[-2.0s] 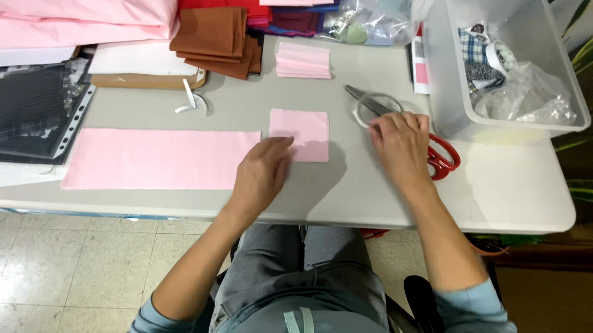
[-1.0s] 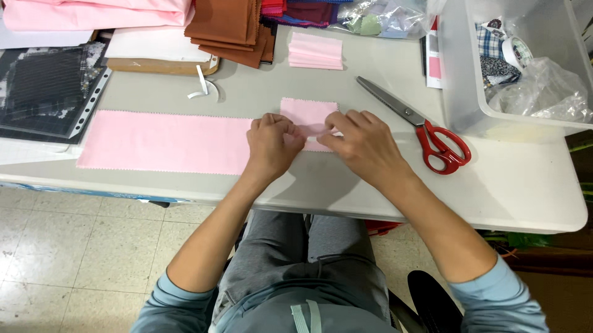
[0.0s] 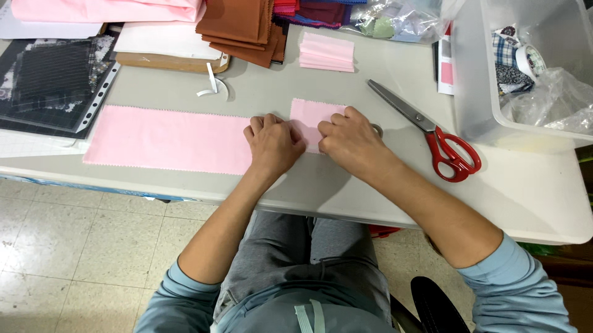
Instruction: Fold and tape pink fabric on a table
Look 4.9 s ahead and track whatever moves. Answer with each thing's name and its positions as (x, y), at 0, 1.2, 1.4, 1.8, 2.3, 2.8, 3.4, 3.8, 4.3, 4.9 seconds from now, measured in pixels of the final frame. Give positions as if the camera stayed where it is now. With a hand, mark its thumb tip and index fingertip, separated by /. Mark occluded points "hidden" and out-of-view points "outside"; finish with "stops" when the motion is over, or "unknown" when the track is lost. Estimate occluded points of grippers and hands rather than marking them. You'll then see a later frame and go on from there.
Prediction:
roll of double-sided tape: (372, 132) (367, 137) (366, 139) (366, 140) (408, 118) stops
left hand: (298, 147)/(292, 146) (317, 165)/(320, 157) (314, 163)/(319, 156) (312, 163)/(319, 156) (315, 162)/(321, 154) (315, 159)/(326, 151) (315, 158)/(323, 151) (315, 155)/(322, 149) stops
right hand: (326, 142)/(330, 145) (338, 148)/(343, 156) (343, 156)/(343, 155) (344, 160)/(345, 159) (387, 128)/(385, 131) (385, 117)/(392, 116) (336, 60)/(334, 45) (326, 66)/(326, 56) (334, 55)/(332, 54) (335, 73)/(331, 69)

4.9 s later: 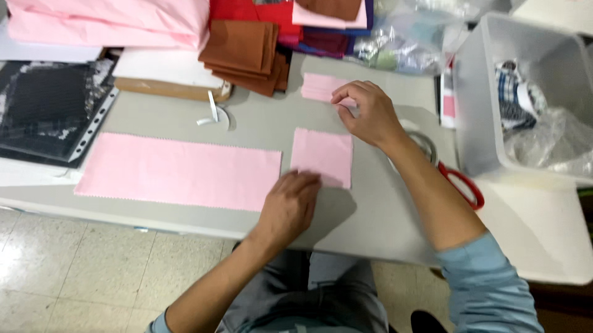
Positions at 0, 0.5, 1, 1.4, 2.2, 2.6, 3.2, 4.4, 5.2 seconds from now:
left hand: (315, 190)/(320, 186) (303, 187)/(308, 181) (299, 195)/(302, 186) (294, 198)/(301, 184) (292, 197)/(298, 186) stops
right hand: (340, 106)/(336, 103) (331, 185)/(328, 182) (329, 186)/(329, 185) (309, 178)/(309, 178) (308, 175)/(309, 179) (303, 181)/(309, 181) (309, 178)/(311, 178) (308, 172)/(313, 177) (308, 178)/(309, 178)

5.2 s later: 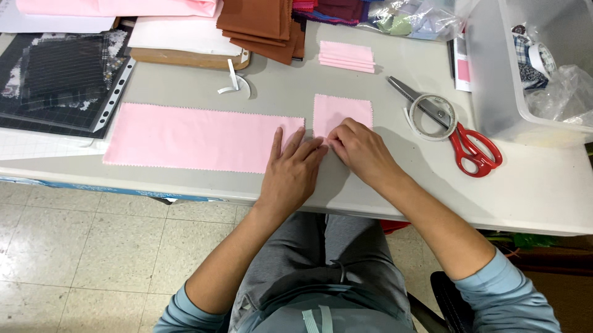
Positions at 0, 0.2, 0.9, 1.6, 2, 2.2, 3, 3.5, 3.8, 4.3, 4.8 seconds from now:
left hand: (318, 159)/(326, 149) (318, 159)/(326, 148) (319, 158)/(327, 148) (334, 153)/(341, 150) (333, 158)/(341, 150) (335, 160)/(343, 150) (340, 142)/(340, 139) stops
right hand: (335, 139)/(336, 140) (334, 141)/(335, 140) (330, 141)/(333, 139) (361, 148)/(355, 148) (379, 140)/(390, 122) (361, 143)/(380, 116) (348, 138)/(374, 111) (347, 141)/(379, 112) (348, 142)/(381, 113) (353, 143)/(384, 114) (350, 142)/(379, 116)

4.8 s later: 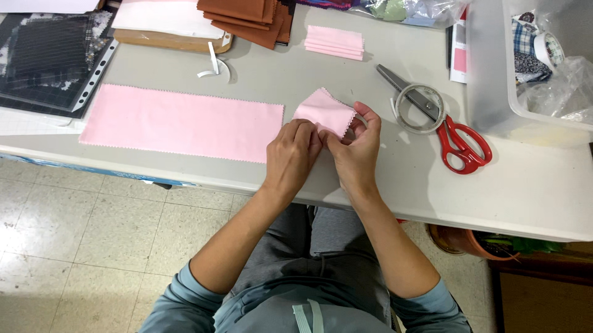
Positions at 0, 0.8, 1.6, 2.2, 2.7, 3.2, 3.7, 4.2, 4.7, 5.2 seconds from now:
small pink fabric square with taped edge: (324, 113) (329, 116) (330, 116) (334, 114) (333, 111) (337, 110) (335, 111) (335, 110) (337, 110) (339, 105)
white tape backing strip: hidden hidden hidden hidden (319, 120) (310, 113) (220, 58) (222, 68) stops
left hand: (314, 130)/(314, 130) (317, 133)/(318, 132) (317, 132)/(318, 134) (320, 132)/(319, 132) (322, 129)/(319, 127) (307, 112)/(307, 113) (198, 71)/(212, 53) (291, 120)/(306, 120) (318, 142)/(322, 111) (312, 124)/(321, 112)
right hand: (324, 132)/(357, 106) (328, 133)/(362, 102) (333, 131)/(364, 100) (334, 130)/(366, 100) (334, 128)/(364, 98) (340, 127)/(369, 93) (366, 133)/(363, 116) (358, 134)/(343, 135) (350, 134)/(344, 125) (357, 128)/(359, 103)

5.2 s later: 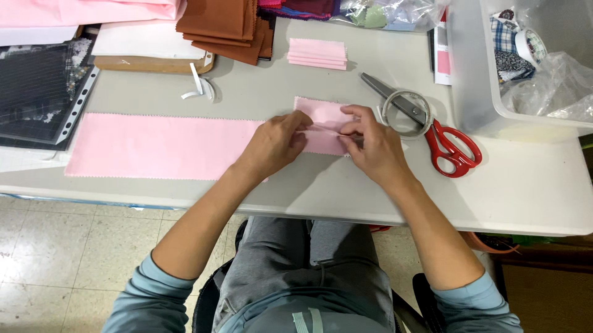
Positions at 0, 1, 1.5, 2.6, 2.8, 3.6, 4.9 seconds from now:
small pink fabric square with taped edge: (324, 117) (367, 57) (322, 130) (325, 116) stops
small plain pink fabric square: (322, 144) (299, 141) (230, 128) (233, 121) stops
long pink fabric strip: (170, 146) (170, 146) (150, 142) stops
left hand: (299, 137)/(307, 125) (303, 163)/(303, 144) (229, 146)/(229, 135) (326, 142)/(333, 126) (329, 146)/(334, 126) (329, 147)/(332, 125) (329, 148)/(327, 125)
right hand: (344, 139)/(344, 115) (383, 76)/(401, 49) (341, 150)/(335, 132) (346, 117)/(354, 103) (346, 116)/(354, 101) (343, 117)/(352, 100) (343, 126)/(330, 119)

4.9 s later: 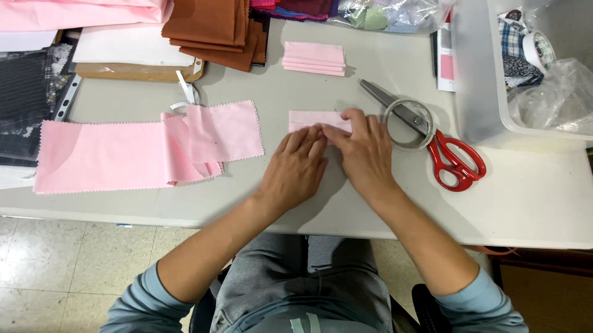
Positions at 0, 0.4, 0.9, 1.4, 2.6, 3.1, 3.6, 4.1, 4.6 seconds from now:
small pink fabric square with taped edge: (320, 126) (321, 128) (317, 129) (317, 129) (321, 78) (330, 89) (332, 92) (329, 93) (329, 83)
left hand: (326, 161)/(323, 136) (316, 166)/(295, 133) (295, 148)/(298, 139) (293, 149)/(296, 139) (324, 84)/(323, 72) (328, 93)/(318, 80) (321, 81)/(320, 73) (278, 57)/(282, 57) (319, 104)/(317, 82)
right hand: (340, 138)/(326, 131) (370, 144)/(359, 137) (325, 147)/(321, 141) (341, 143)/(322, 142) (323, 65)/(364, 39) (326, 83)/(340, 67) (325, 85)/(341, 69) (328, 82)/(340, 71) (336, 68)/(342, 66)

